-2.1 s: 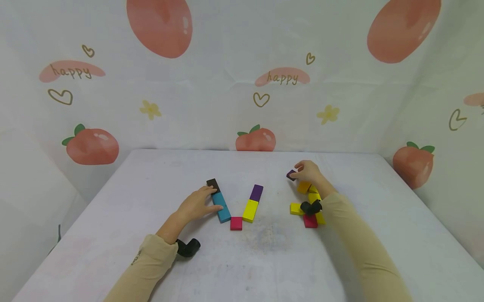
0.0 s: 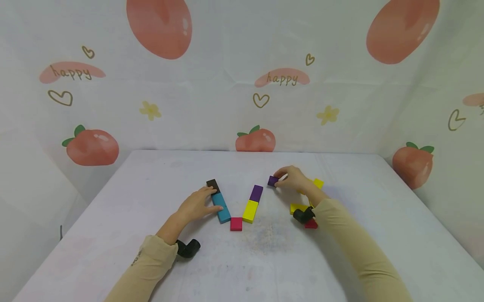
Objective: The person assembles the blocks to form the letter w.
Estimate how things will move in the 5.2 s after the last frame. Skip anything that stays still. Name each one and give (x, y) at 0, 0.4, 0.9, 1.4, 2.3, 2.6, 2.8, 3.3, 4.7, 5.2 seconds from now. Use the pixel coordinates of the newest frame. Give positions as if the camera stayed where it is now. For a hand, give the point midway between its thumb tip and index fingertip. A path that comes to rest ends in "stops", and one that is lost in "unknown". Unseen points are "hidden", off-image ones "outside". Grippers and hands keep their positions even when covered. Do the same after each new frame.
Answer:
medium yellow block: (297, 208) (297, 208) (297, 208) (297, 208) (297, 208) (297, 208) (297, 208) (297, 209) (289, 203) (283, 200)
right hand: (273, 181) (270, 184) (268, 185) (267, 185) (280, 183) (289, 190) (292, 198) (293, 210) (285, 202) (279, 198)

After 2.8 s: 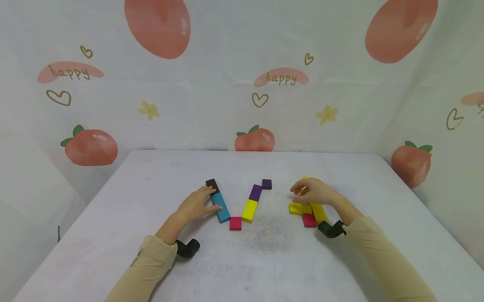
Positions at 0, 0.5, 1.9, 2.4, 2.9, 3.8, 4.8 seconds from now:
medium yellow block: (299, 209) (296, 208) (289, 203) (283, 200) (280, 197) stops
right hand: (291, 198) (292, 209) (284, 201) (278, 197) (276, 193) stops

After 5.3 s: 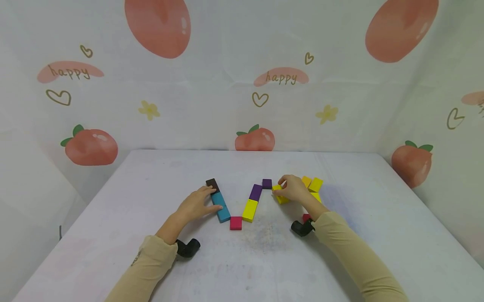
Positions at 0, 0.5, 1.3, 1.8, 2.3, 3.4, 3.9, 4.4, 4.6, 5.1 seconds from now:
orange block: (306, 181) (305, 182) (303, 183) (303, 184) (301, 184) (292, 195) (292, 202) (291, 210) stops
right hand: (275, 190) (278, 186) (299, 183) (301, 184) (299, 184) (291, 198) (290, 205) (289, 211) stops

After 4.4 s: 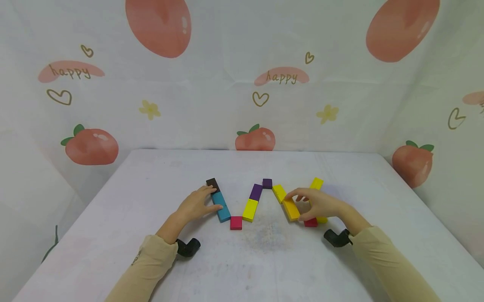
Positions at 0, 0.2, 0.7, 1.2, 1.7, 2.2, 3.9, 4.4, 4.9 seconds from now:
right hand: (290, 211) (289, 212) (289, 213) (289, 213) (289, 213) (292, 209) (303, 225) stops

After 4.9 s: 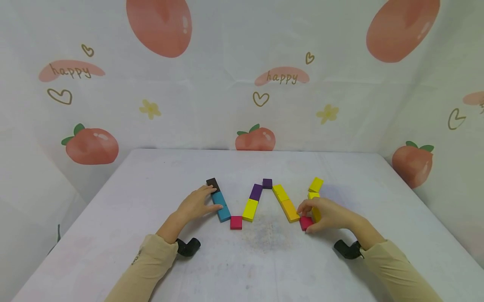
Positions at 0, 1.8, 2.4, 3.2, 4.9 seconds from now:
right hand: (301, 225) (316, 209) stops

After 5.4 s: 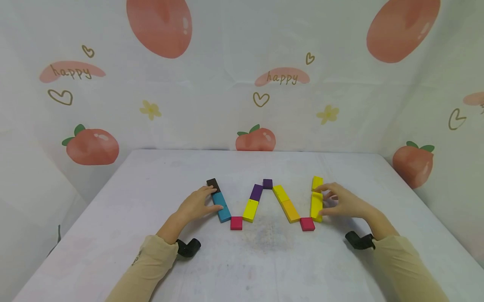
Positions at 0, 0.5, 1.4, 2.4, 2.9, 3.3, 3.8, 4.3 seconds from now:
right hand: (317, 203) (320, 187) (316, 185) stops

